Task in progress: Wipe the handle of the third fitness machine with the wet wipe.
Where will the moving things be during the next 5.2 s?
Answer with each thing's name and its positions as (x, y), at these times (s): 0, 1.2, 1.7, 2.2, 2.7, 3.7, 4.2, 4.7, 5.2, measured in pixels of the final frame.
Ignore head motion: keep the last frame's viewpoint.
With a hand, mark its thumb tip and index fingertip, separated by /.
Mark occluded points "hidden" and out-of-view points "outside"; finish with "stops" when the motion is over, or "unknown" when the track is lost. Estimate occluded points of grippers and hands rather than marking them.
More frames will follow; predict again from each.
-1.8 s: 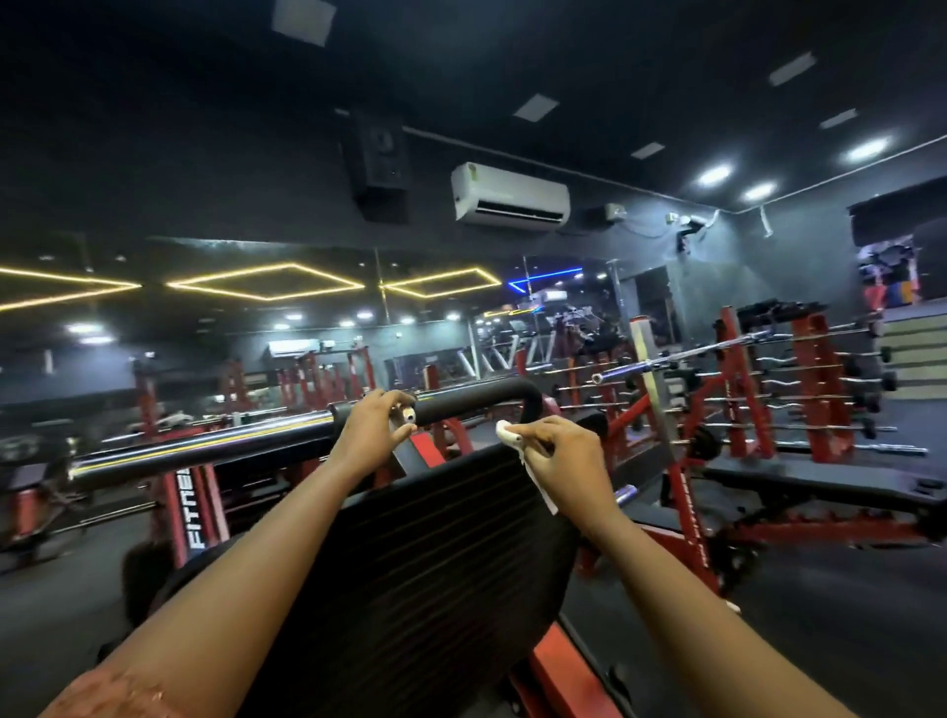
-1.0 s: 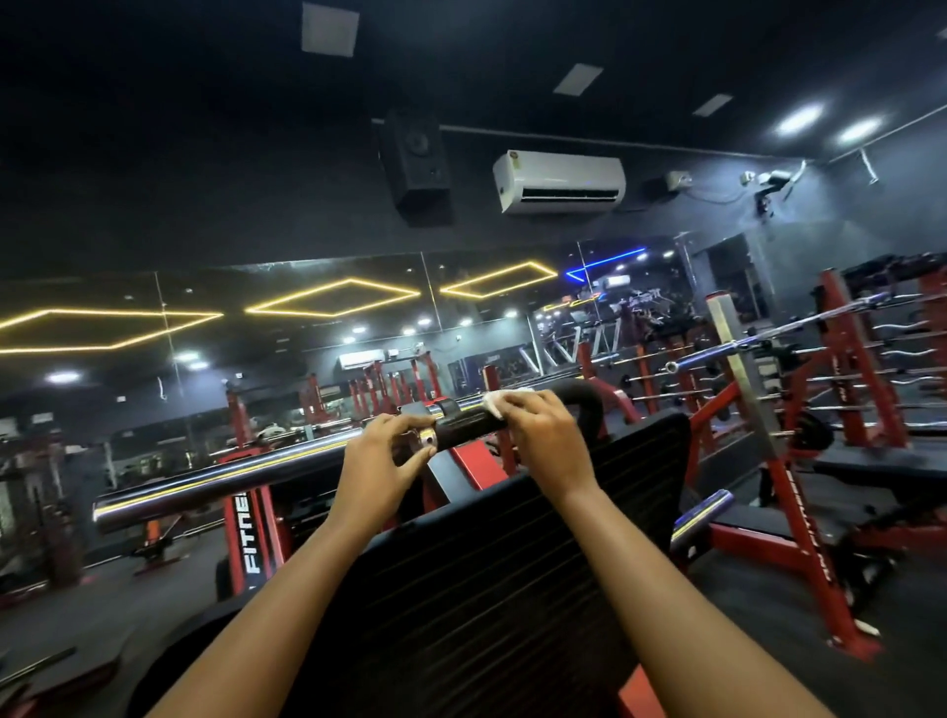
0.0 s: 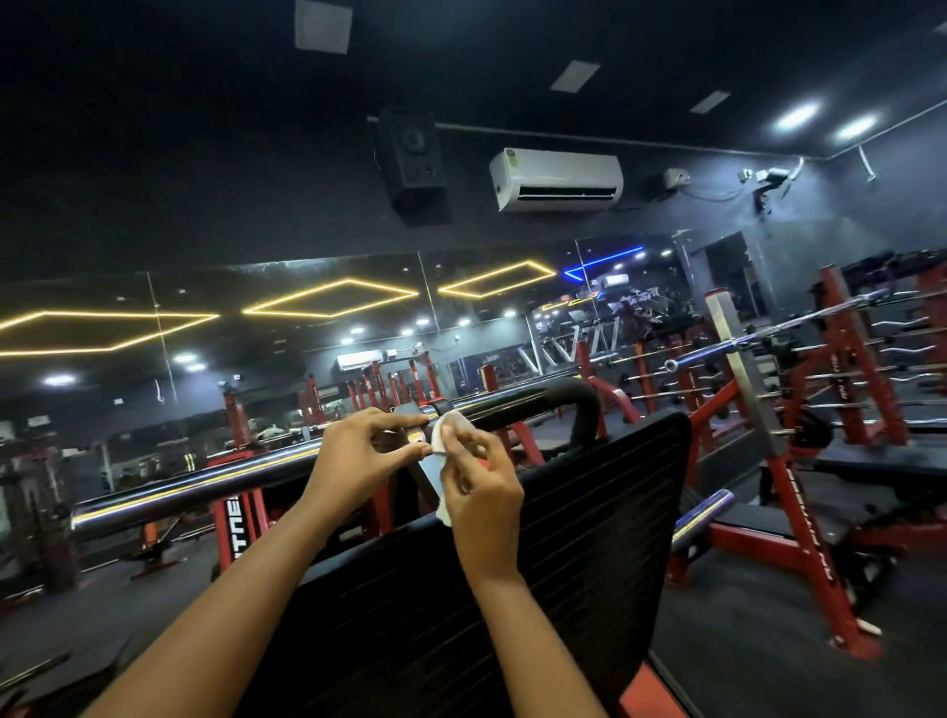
white wet wipe: (442, 440) (489, 390) (560, 371) (554, 371) (563, 374) (598, 434) (581, 433) (566, 433) (538, 436)
left hand: (432, 447)/(430, 414) (463, 420)/(449, 369) (499, 425)/(497, 389) (537, 409)/(549, 360) stops
right hand: (446, 467)/(446, 426) (490, 417)/(481, 391) (560, 384)/(547, 365) (565, 385)/(551, 366) (573, 398)/(563, 371) (609, 419)/(608, 412) unknown

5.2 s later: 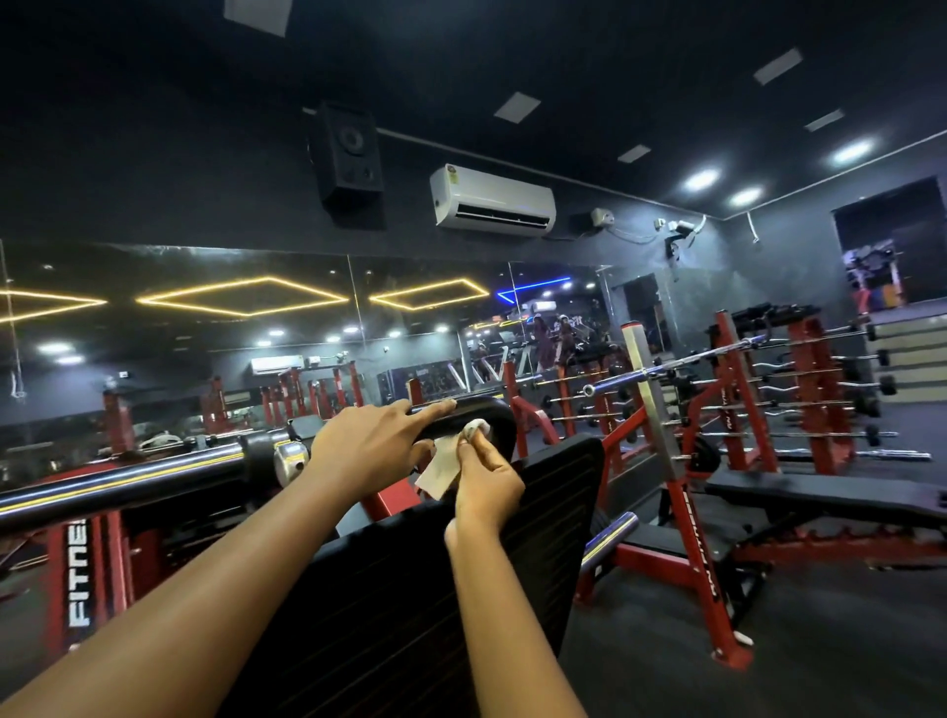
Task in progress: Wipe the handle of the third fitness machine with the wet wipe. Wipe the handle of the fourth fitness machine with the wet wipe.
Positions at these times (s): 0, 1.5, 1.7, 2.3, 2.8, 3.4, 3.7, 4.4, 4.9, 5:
white wet wipe: (448, 459) (394, 426) (386, 411) (385, 426) (309, 543) outside hidden hidden hidden hidden
left hand: (444, 435)/(462, 382) (321, 472)/(314, 425) (313, 474)/(302, 427) (309, 478)/(299, 429) (263, 528)/(259, 483) outside unknown
right hand: (462, 442)/(468, 434) (402, 419)/(396, 402) (394, 421)/(383, 413) (387, 452)/(384, 423) (316, 525)/(323, 497) outside unknown

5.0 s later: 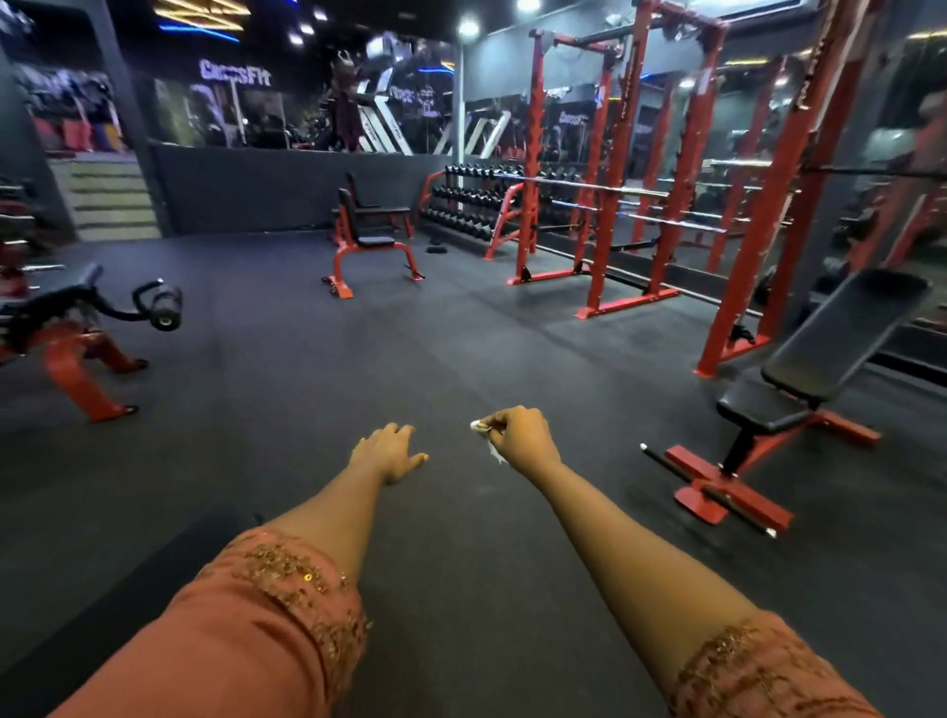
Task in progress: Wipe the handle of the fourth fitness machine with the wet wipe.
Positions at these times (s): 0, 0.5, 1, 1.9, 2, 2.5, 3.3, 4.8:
white wet wipe: (487, 435) (364, 342) (231, 317) outside outside outside outside outside
left hand: (426, 452)/(411, 425) (310, 377)/(290, 366) (189, 361)/(155, 361) outside outside outside outside outside
right hand: (483, 428)/(478, 426) (368, 337)/(358, 338) (236, 315)/(227, 320) outside outside outside outside outside

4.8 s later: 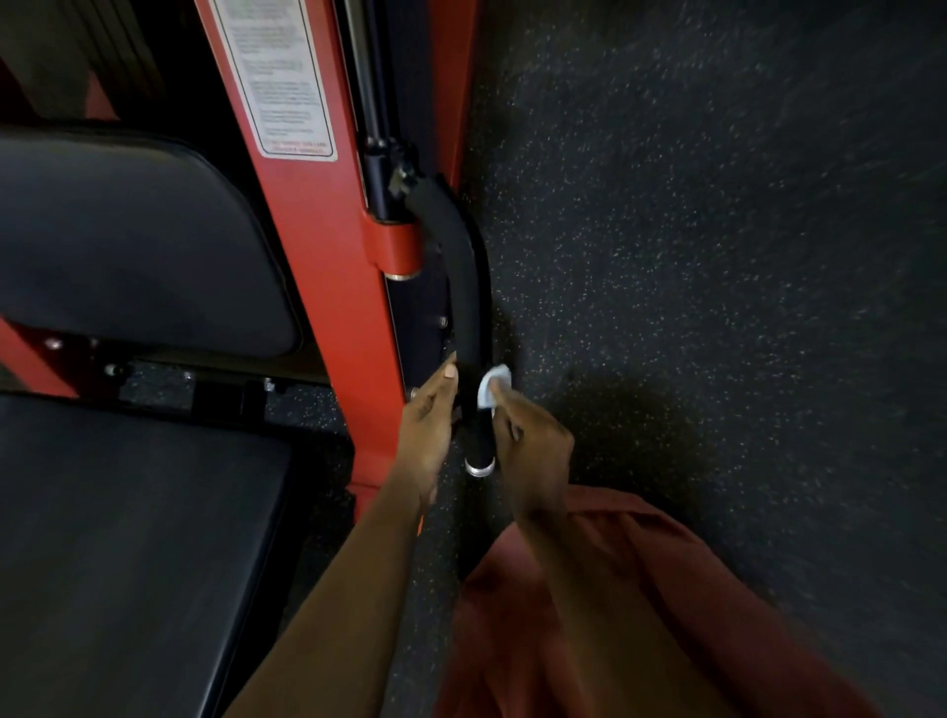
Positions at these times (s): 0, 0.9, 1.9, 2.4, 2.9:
white wet wipe: (493, 386) (495, 366) (458, 293) (447, 288) (458, 412)
left hand: (455, 370)/(466, 354) (461, 417)/(462, 395) (484, 380)/(453, 343) (479, 400)/(451, 361) (485, 446)/(460, 410)
right hand: (496, 404)/(492, 375) (502, 387)/(504, 362) (476, 321)/(454, 292) (478, 310)/(448, 287) (483, 424)/(461, 399)

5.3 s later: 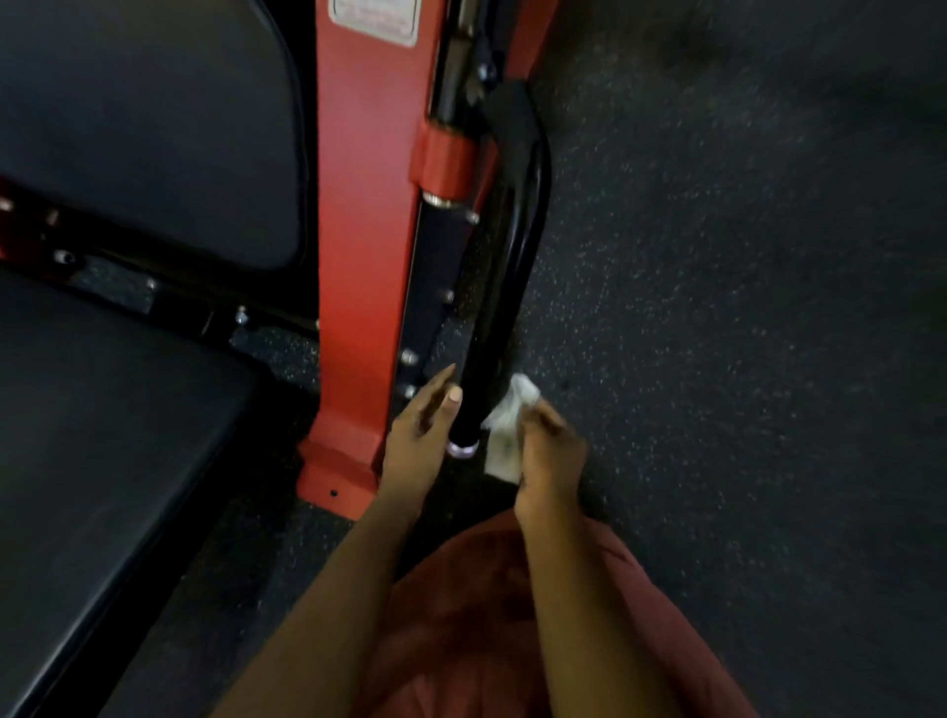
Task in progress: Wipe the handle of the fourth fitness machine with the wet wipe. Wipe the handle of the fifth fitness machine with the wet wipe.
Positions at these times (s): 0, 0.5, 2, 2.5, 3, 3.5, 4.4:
white wet wipe: (507, 425) (506, 390) (463, 477) (558, 530) hidden hidden hidden
left hand: (462, 382)/(459, 358) (497, 329)/(488, 299) (475, 409)/(461, 369) (459, 490)/(421, 413) unknown
right hand: (521, 376)/(518, 365) (510, 367)/(504, 336) (466, 472)/(462, 464) (592, 533)/(564, 489) unknown

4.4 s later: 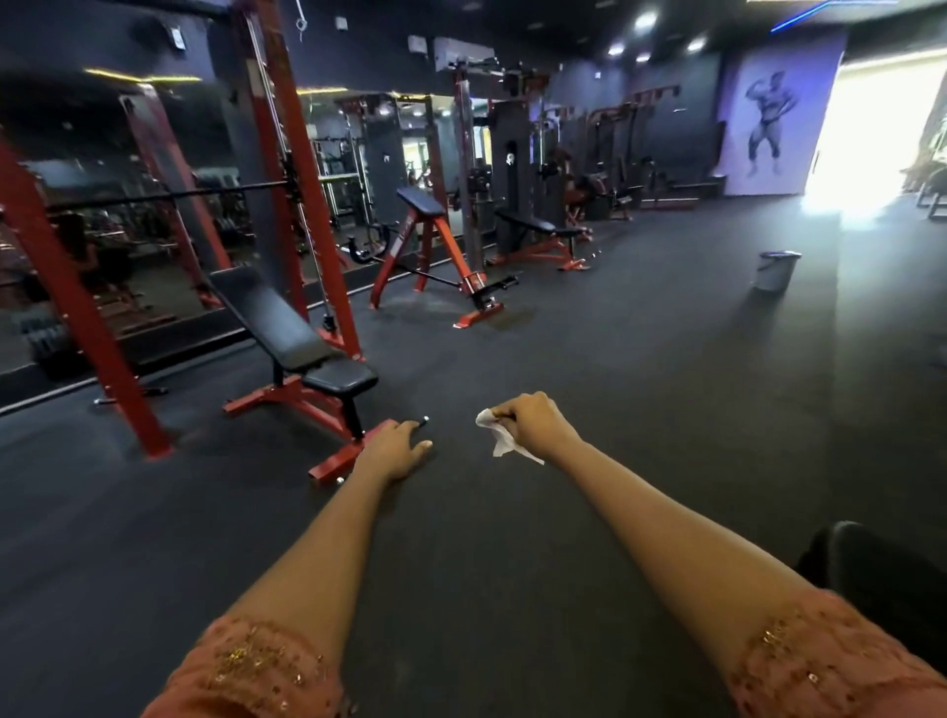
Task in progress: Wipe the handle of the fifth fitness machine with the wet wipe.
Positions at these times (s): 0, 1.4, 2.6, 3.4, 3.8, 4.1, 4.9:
white wet wipe: (500, 434) (478, 248) (425, 220) (399, 216) (386, 223) (374, 225) (351, 240)
left hand: (428, 441)/(415, 422) (460, 254)/(454, 251) (414, 224)/(410, 222) (391, 223)/(387, 223) (379, 229)/(374, 229) (367, 231)/(362, 232) (341, 245)/(337, 245)
right hand: (507, 414)/(487, 413) (475, 242)/(473, 243) (426, 216)/(423, 217) (397, 213)/(398, 216) (386, 221)/(384, 222) (373, 222)/(372, 225) (351, 239)/(351, 241)

